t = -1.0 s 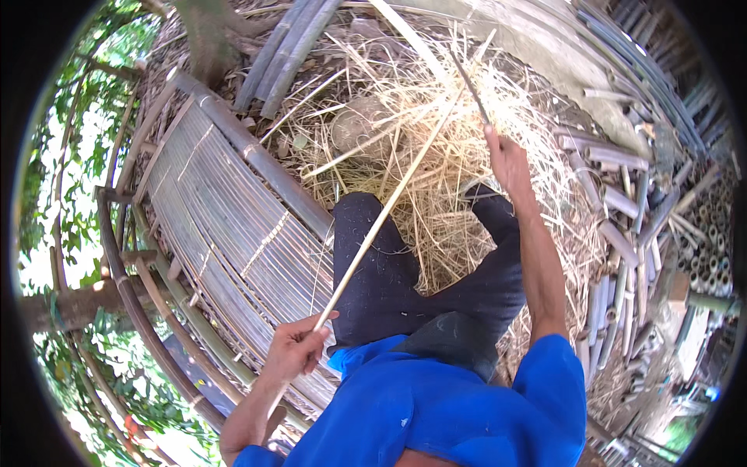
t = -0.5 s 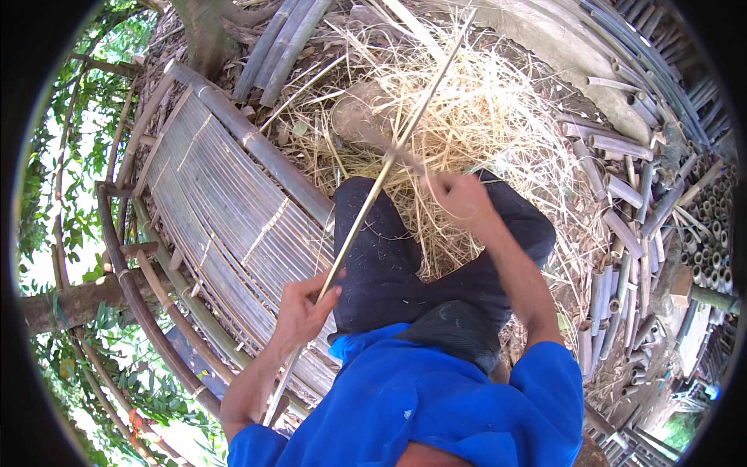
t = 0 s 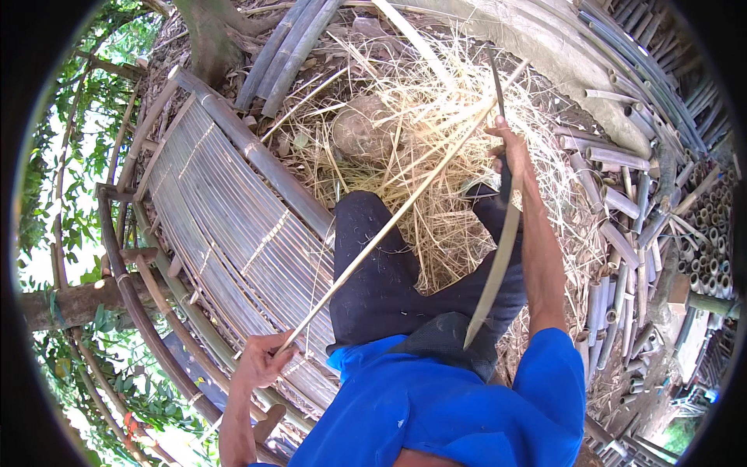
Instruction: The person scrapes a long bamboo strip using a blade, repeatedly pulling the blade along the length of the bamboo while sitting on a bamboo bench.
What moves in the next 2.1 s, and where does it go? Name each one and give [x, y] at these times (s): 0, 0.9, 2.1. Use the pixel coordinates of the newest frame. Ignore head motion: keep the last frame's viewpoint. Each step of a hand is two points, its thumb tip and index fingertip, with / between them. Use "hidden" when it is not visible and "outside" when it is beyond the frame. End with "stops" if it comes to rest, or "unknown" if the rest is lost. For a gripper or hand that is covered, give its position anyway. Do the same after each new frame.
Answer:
long bamboo strip: [376, 241] [275, 222] [266, 166]
dark-handled knife: [500, 96] [409, 164] [371, 153]
thin curved bamboo shaving: [500, 264] [452, 250] [344, 246]
left hand: [293, 353]/[299, 338] [178, 300]/[191, 271] [138, 234]/[173, 199]
right hand: [498, 120]/[488, 138] [397, 169]/[408, 163] [370, 164]/[383, 159]

